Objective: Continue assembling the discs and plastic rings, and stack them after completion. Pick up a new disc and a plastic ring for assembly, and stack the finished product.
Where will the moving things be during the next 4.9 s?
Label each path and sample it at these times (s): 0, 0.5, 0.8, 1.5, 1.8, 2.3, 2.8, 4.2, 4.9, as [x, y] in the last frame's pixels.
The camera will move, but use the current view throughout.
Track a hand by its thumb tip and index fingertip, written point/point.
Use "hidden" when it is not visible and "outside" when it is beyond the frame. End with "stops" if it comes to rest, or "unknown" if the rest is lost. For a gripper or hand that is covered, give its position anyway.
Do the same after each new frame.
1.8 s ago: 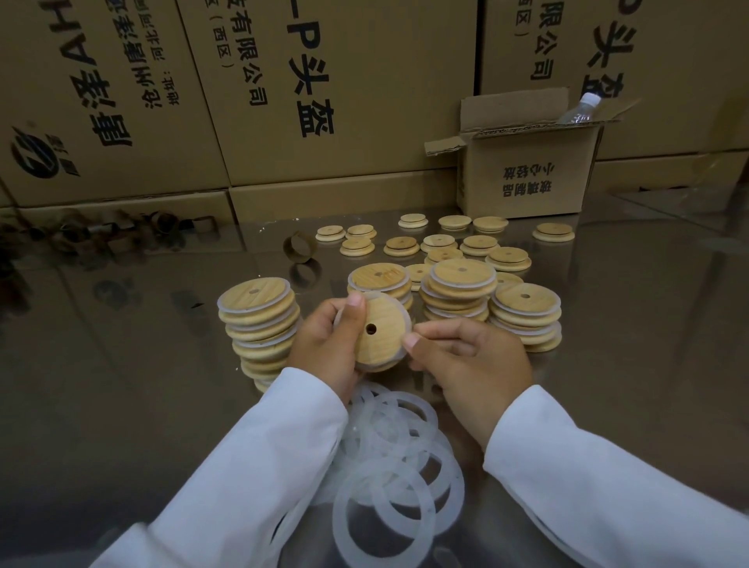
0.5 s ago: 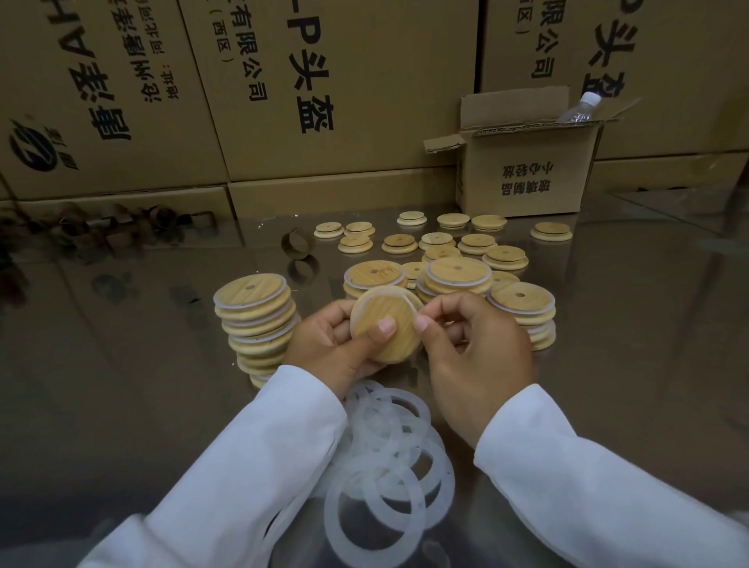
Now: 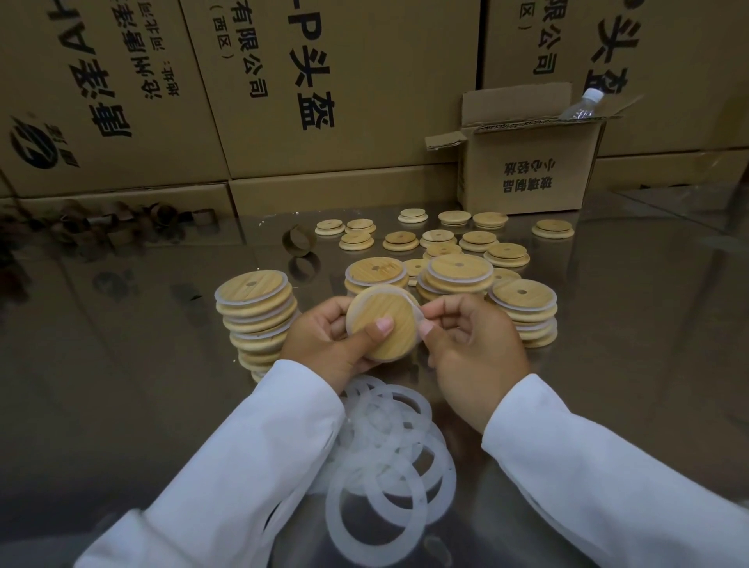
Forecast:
wooden disc with hole: [384, 323] [378, 319] [379, 324] [380, 324] [382, 323] [394, 337] [567, 271] [521, 284] [521, 284]
translucent plastic ring: [386, 322] [380, 319] [380, 324] [381, 325] [383, 324] [394, 337] [567, 272] [521, 287] [521, 287]
wooden disc with hole: [504, 276] [504, 276] [504, 276] [504, 276] [504, 276] [504, 276] [504, 276] [513, 264] [559, 209]
left hand: [390, 323]/[384, 306] [382, 315]/[375, 300] [381, 322]/[375, 305] [382, 323]/[379, 300] [384, 325]/[382, 300] [398, 337]/[402, 317] [380, 309]/[391, 307] [371, 330]/[392, 329] [373, 304]/[391, 311]
right hand: [411, 317]/[413, 309] [410, 317]/[417, 308] [408, 326]/[417, 319] [408, 327]/[424, 323] [412, 326]/[434, 321] [403, 309]/[406, 318] [597, 252]/[589, 265] [486, 279]/[489, 267] [527, 238]/[574, 168]

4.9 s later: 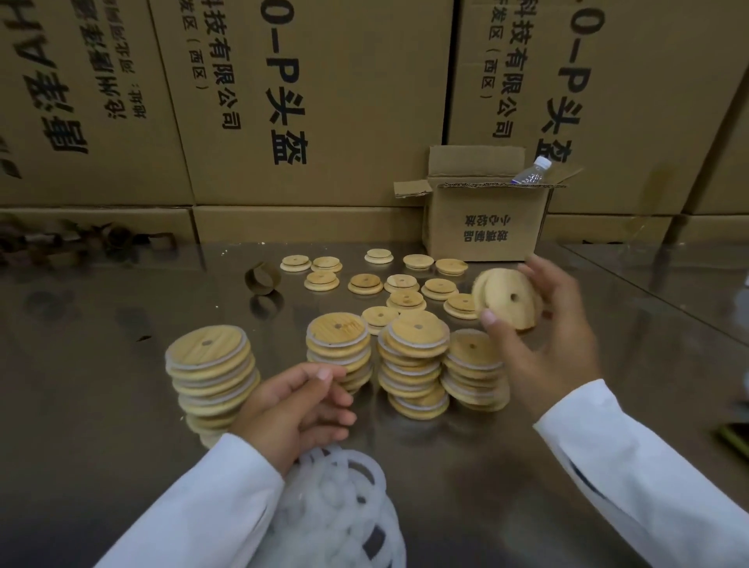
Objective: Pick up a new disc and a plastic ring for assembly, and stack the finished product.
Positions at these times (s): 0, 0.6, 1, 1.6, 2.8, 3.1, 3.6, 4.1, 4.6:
wooden disc with hole: [507, 299] [330, 394] [331, 394] [339, 407] [362, 414] [359, 407] [357, 394] [349, 413] [348, 408]
translucent plastic ring: hidden hidden [330, 482] [366, 403] [366, 406] [362, 400] [359, 384] [351, 404] [350, 399]
left hand: [332, 372]/[350, 376] [318, 365]/[330, 372] [316, 368]/[327, 371] [324, 368]/[337, 379] [350, 389]/[365, 381] [342, 384]/[359, 376] [342, 381]/[353, 369] [347, 392]/[352, 384] [345, 386]/[344, 386]
right hand: [480, 312]/[522, 254] [353, 441]/[354, 401] [347, 452]/[351, 464] [391, 377]/[389, 380] [391, 378]/[387, 388] [389, 382]/[387, 390] [390, 377]/[388, 387] [384, 387]/[385, 398] [374, 391]/[391, 395]

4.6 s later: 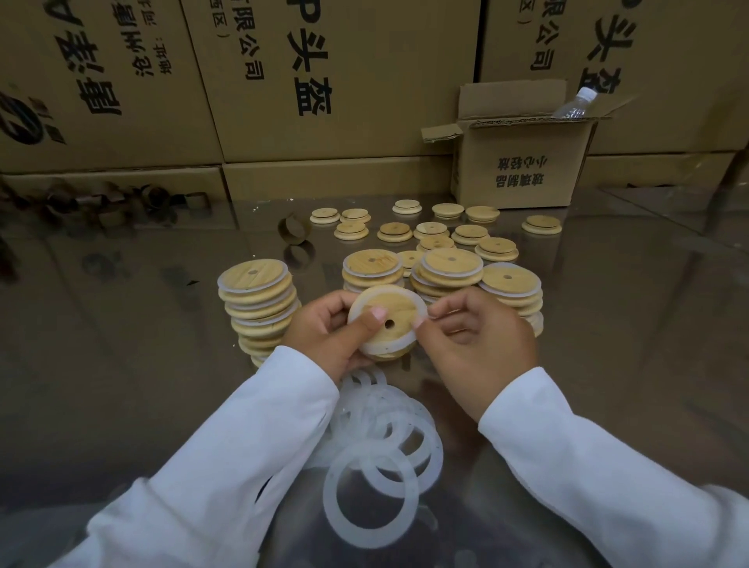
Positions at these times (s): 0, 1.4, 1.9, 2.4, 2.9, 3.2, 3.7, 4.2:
wooden disc with hole: [387, 322] [393, 331] stops
translucent plastic ring: [387, 320] [394, 331] [392, 336] stops
left hand: [382, 310]/[382, 309] [387, 323]/[392, 317] [390, 323]/[392, 316] [386, 319]/[388, 313] [394, 323]/[396, 317] [392, 325]/[389, 319] [389, 322]/[386, 317] [391, 318]/[391, 314]

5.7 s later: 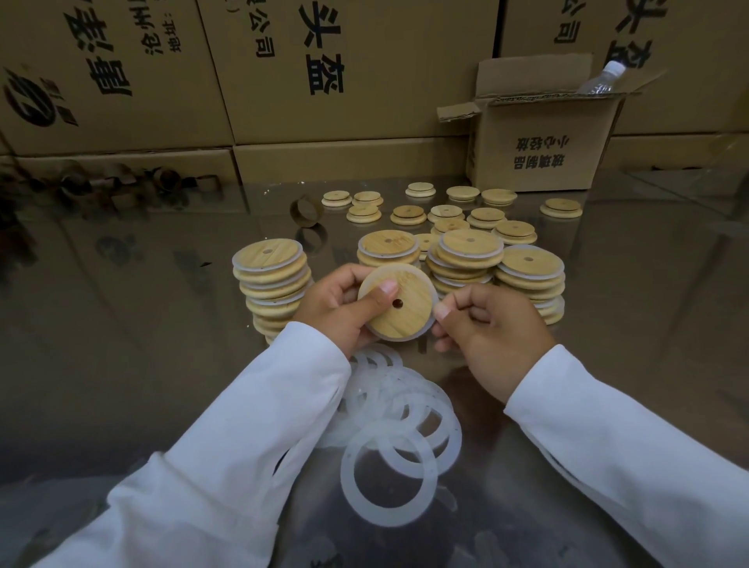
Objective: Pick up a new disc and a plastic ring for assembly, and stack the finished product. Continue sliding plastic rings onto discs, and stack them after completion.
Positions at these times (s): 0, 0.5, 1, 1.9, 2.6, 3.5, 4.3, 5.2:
wooden disc with hole: [397, 302] [414, 326] [434, 327] [400, 298] [409, 303] stops
translucent plastic ring: [399, 303] [414, 326] [434, 329] [400, 300] [410, 305] stops
wooden disc with hole: [425, 244] [425, 244] [425, 244] [425, 244] [425, 244] [393, 162] [368, 274] [367, 269]
left hand: [392, 285]/[396, 281] [412, 304]/[419, 297] [377, 275]/[386, 265] [379, 278]/[391, 271] [382, 289]/[393, 284] [386, 286]/[399, 286] [361, 260]/[370, 262] [359, 260]/[373, 262]
right hand: [432, 304]/[431, 318] [421, 312]/[427, 303] [446, 311]/[451, 301] [399, 300]/[410, 289] [431, 202]/[433, 207] [381, 181]/[383, 129] [398, 319]/[408, 264] [409, 284]/[409, 277]

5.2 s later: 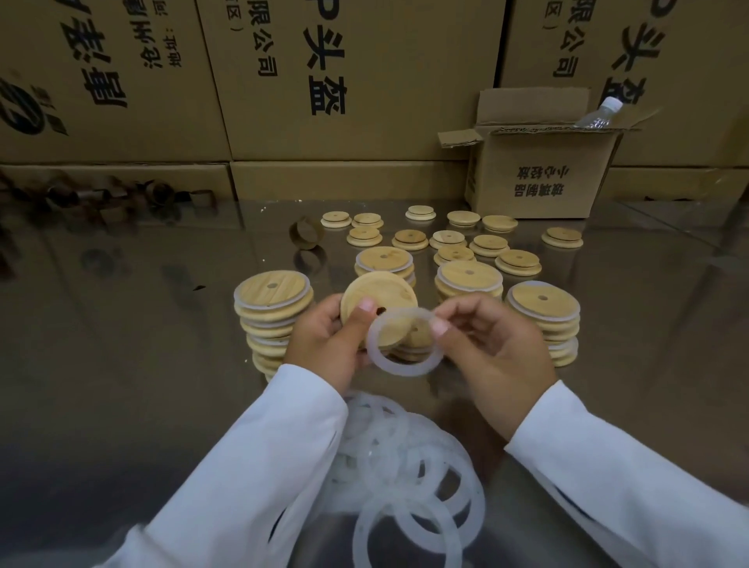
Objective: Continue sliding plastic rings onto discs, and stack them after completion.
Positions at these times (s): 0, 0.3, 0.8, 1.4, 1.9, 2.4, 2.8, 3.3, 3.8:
wooden disc with hole: [379, 308] [408, 338] [419, 349] [419, 353] [418, 352] [411, 333] [411, 356] [413, 345] [400, 341]
translucent plastic ring: [406, 342] [430, 329] [425, 340] [419, 347] [419, 346] [411, 328] [411, 355] [415, 344] [402, 342]
left hand: [369, 297]/[385, 299] [389, 305]/[409, 315] [396, 315]/[414, 321] [397, 314]/[420, 320] [401, 322]/[415, 326] [389, 312]/[403, 311] [399, 325]/[412, 327] [397, 315]/[413, 317] [393, 312]/[402, 311]
right hand: [424, 326]/[427, 322] [450, 308]/[452, 304] [438, 311]/[441, 309] [432, 316]/[435, 326] [438, 311]/[439, 325] [438, 314]/[440, 319] [429, 322]/[430, 329] [437, 306]/[436, 315] [425, 324]/[434, 319]

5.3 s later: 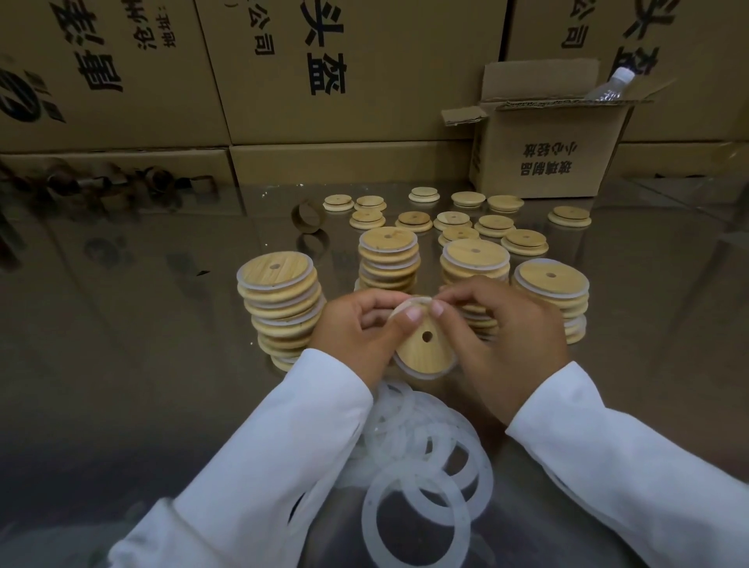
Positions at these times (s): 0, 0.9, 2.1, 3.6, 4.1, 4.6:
wooden disc with hole: [425, 337] [422, 331] [412, 312] [407, 328] [407, 328] [414, 329]
translucent plastic ring: [425, 337] [422, 331] [413, 313] [408, 328] [408, 327] [415, 327]
left hand: [418, 308]/[423, 300] [415, 306]/[416, 297] [403, 290]/[403, 277] [411, 311]/[415, 294] [412, 306]/[415, 290] [418, 308]/[421, 295]
right hand: [431, 302]/[429, 301] [434, 299]/[437, 302] [435, 291]/[439, 293] [432, 302]/[437, 310] [432, 309]/[436, 314] [446, 305]/[449, 316]

